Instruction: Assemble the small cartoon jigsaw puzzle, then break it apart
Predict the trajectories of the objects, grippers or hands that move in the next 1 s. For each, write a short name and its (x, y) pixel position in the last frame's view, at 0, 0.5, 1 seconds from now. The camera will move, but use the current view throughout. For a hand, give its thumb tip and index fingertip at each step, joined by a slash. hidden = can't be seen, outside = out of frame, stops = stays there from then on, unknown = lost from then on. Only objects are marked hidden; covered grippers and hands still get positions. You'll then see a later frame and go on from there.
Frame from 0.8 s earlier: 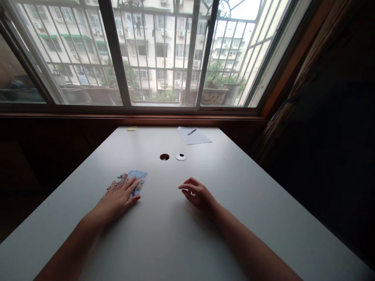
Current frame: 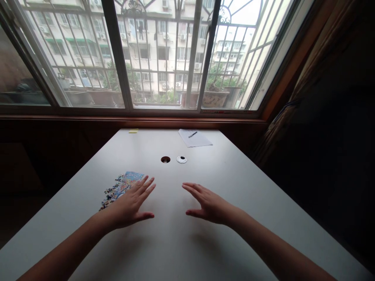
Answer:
left hand: (152, 216)/(158, 185) (173, 220)/(175, 189) unknown
right hand: (189, 216)/(183, 187) (180, 222)/(176, 188) (179, 221)/(175, 189)

